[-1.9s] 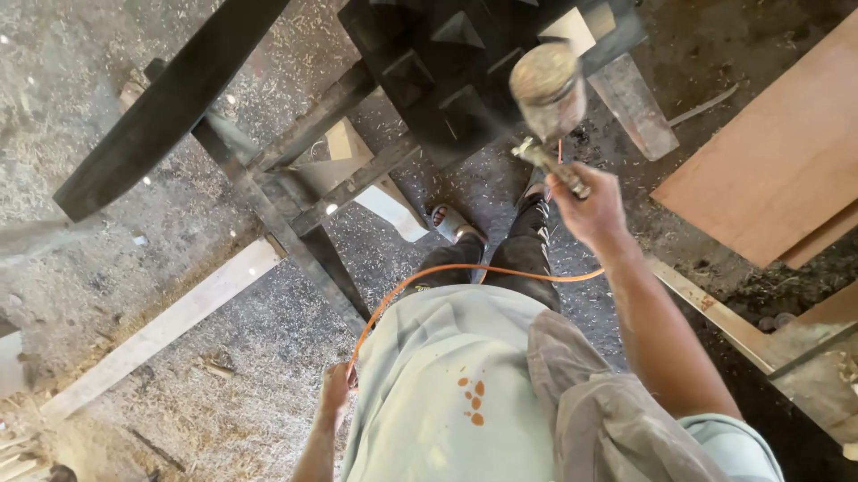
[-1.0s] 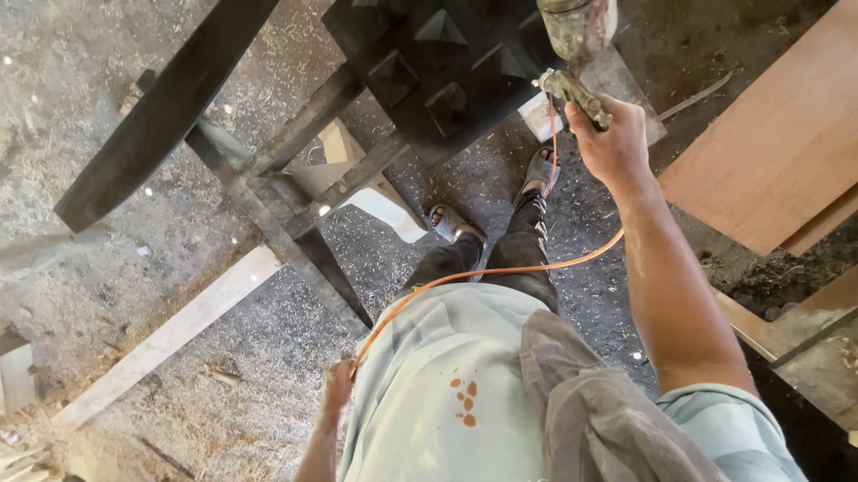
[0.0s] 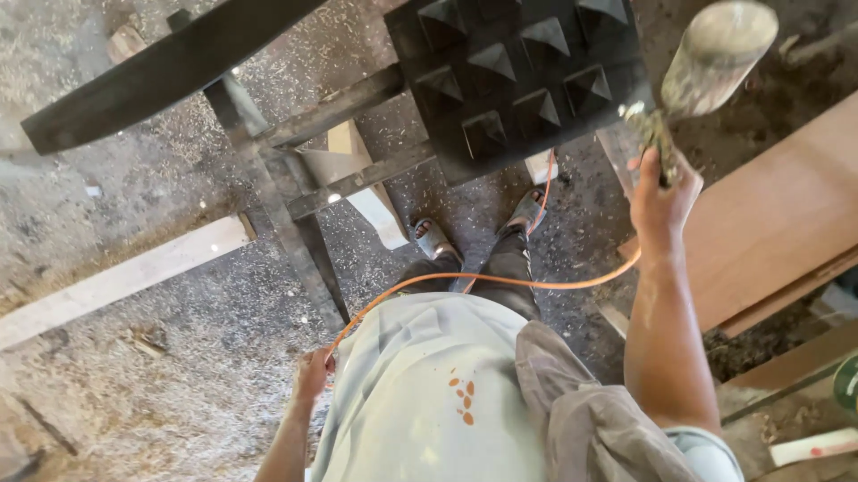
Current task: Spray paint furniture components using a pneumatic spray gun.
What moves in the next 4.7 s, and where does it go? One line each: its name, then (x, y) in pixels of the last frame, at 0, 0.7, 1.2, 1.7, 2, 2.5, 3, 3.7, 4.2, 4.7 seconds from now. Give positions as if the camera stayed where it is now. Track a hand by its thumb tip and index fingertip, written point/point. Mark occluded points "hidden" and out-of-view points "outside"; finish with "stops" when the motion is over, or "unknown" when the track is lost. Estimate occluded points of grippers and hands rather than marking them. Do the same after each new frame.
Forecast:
metal spray gun with paint cup: (674, 107) (785, 106) outside (784, 9) (723, 50) (684, 5) outside outside outside (766, 15)
orange air hose: (469, 276) (520, 264) (656, 215) (713, 224) (741, 219) (778, 189) (772, 147) (795, 160) (815, 171) (821, 189)
left hand: (326, 345)/(334, 364) (397, 305)/(400, 327) (555, 294)/(556, 301) (632, 335)/(636, 345) (685, 340)/(688, 346) (753, 339)/(763, 356) (773, 323)/(790, 339) (777, 323)/(791, 341) (784, 330)/(797, 347) (797, 341)/(800, 355)
right hand: (650, 146)/(641, 154) (746, 162)/(726, 158) outside outside/(835, 23) (795, 52)/(781, 47) (742, 9)/(735, 9) outside outside outside (837, 12)/(826, 9)

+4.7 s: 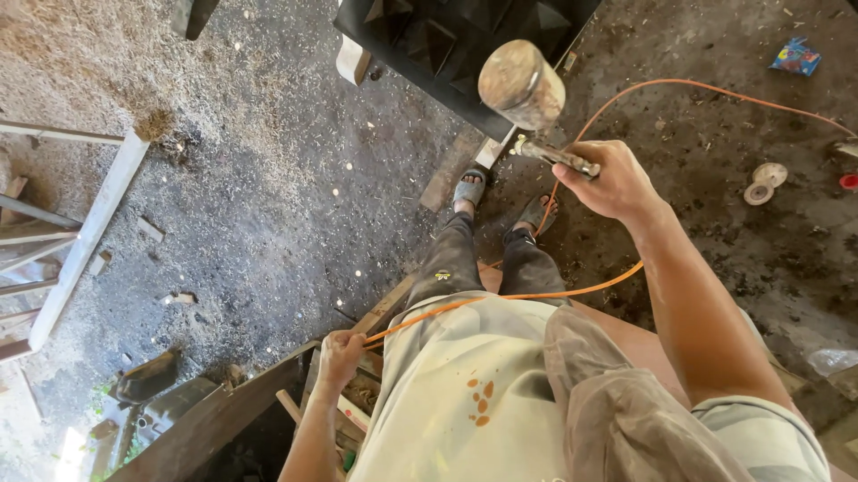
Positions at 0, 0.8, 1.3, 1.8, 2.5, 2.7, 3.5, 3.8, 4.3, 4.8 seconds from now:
metal spray gun with paint cup: (532, 120) (482, 89) (476, 35) (419, 26) outside outside outside outside outside outside
orange air hose: (496, 299) (476, 298) (464, 284) (442, 268) (460, 229) (467, 246) (438, 212) (427, 237) (405, 254) (561, 222)
left hand: (360, 334)/(357, 343) (354, 335)/(350, 345) (347, 325)/(342, 337) (321, 300)/(321, 314) (317, 274)/(311, 288) (320, 272)/(313, 287) (302, 269)/(295, 287) (295, 265)/(288, 280) (308, 253)/(299, 268) (405, 227)/(395, 244)
right hand: (557, 169)/(567, 166) (497, 134)/(513, 139) (476, 82)/(499, 87) (434, 69)/(449, 75) outside outside/(568, 19) outside outside (446, 44)/(450, 43) outside

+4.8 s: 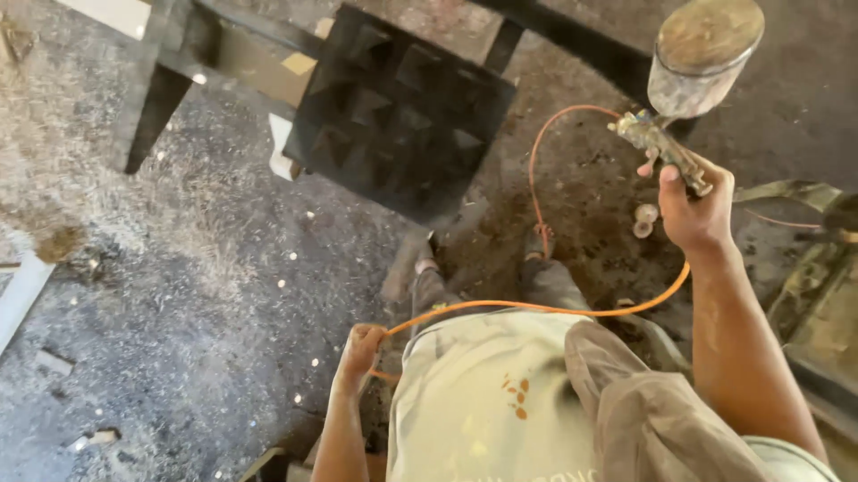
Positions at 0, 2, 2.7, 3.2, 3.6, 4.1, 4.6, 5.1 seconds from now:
metal spray gun with paint cup: (673, 110) hidden (450, 10) (425, 72) (353, 43) outside (431, 14) (531, 20)
orange air hose: (516, 305) outside outside outside outside outside outside outside
left hand: (385, 331)/(378, 349) (799, 71)/(807, 75) outside outside outside outside outside outside

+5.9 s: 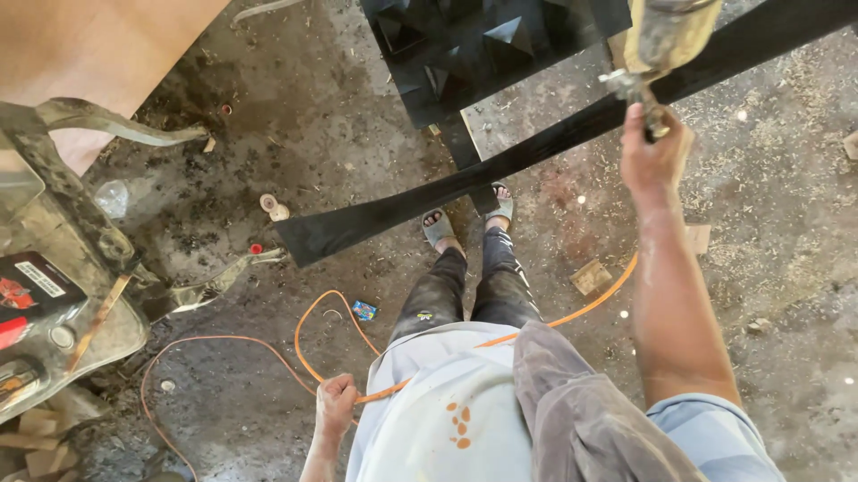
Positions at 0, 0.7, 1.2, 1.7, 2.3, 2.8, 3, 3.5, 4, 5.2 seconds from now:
metal spray gun with paint cup: (650, 67) (484, 66) (465, 44) outside (435, 34) outside outside (457, 6) outside (714, 75)
orange air hose: (499, 341) (460, 352) (460, 349) (502, 295) (466, 336) (496, 300) (494, 276) (464, 329) (505, 310) (526, 356)
left hand: (351, 388)/(346, 396) (346, 395)/(344, 405) (348, 402)/(347, 410) (350, 380)/(346, 390) (350, 386)/(340, 395) (357, 378)/(349, 389) (357, 371)/(351, 383) (357, 375)/(349, 386) (357, 364)/(351, 376) (404, 386)/(400, 394)
right hand: (631, 110)/(627, 130) (479, 106)/(491, 121) (460, 77)/(469, 98) outside (439, 74)/(450, 90) outside outside (461, 45)/(470, 66) (673, 14)/(665, 38) (678, 119)/(672, 134)

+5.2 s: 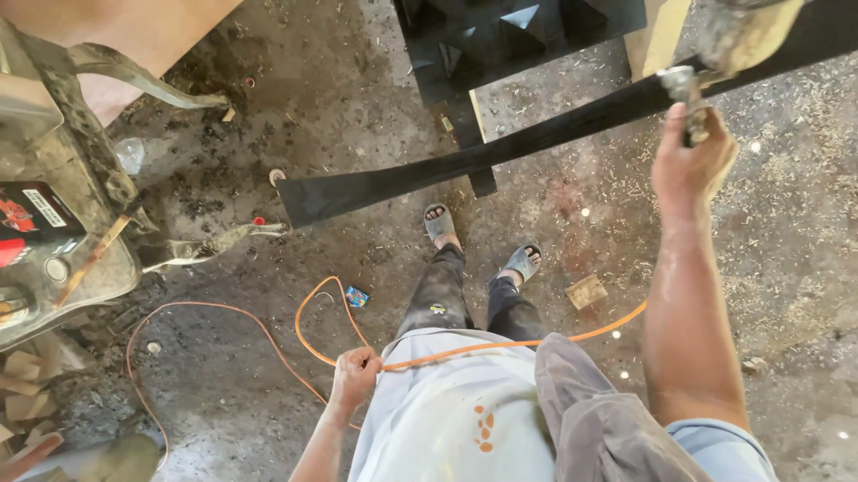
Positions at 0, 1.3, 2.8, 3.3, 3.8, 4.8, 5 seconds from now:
metal spray gun with paint cup: (711, 67) outside outside outside outside outside outside
orange air hose: (503, 344) (789, 238) hidden hidden outside (836, 82) outside
left hand: (377, 359)/(372, 366) (606, 298)/(606, 309) unknown
right hand: (672, 108)/(665, 125) outside outside outside outside outside outside

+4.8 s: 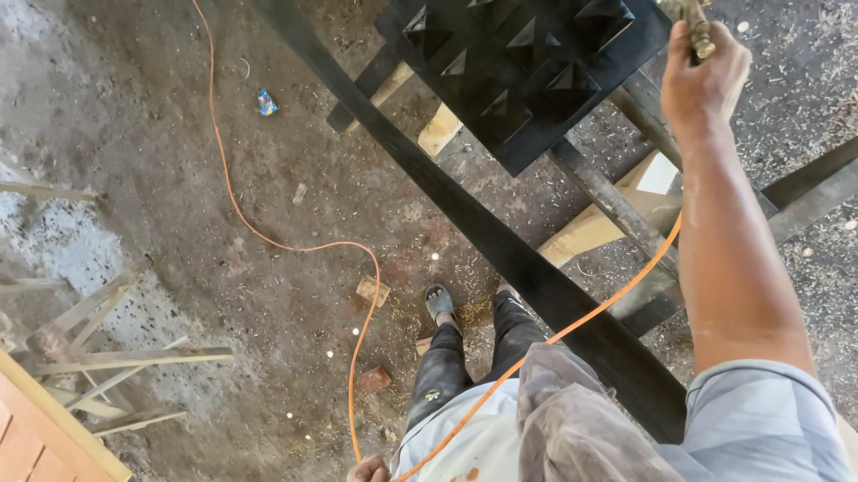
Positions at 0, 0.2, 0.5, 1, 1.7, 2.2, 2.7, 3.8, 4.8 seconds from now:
metal spray gun with paint cup: (694, 20) (715, 34) (653, 65) (563, 149) (732, 91) (608, 177) (631, 156) (608, 368) (404, 101)
orange air hose: (543, 347) (514, 380) (511, 390) (494, 415) (510, 391) (499, 428) (498, 427) (489, 417) (428, 341)
left hand: (381, 462)/(382, 471) (378, 460)/(379, 470) (371, 460)/(371, 469) (366, 457)/(367, 466) (366, 459)/(367, 466) (367, 459)/(366, 468) (368, 477)/outside (375, 469)/(378, 477) (305, 431)/(315, 439)
right hand: (680, 30)/(679, 56) (705, 59)/(705, 80) (643, 91)/(651, 118) (572, 190)/(576, 196) (724, 110)/(724, 134) (603, 219)/(609, 218) (616, 190)/(625, 194) (587, 402)/(585, 386) (389, 132)/(397, 133)

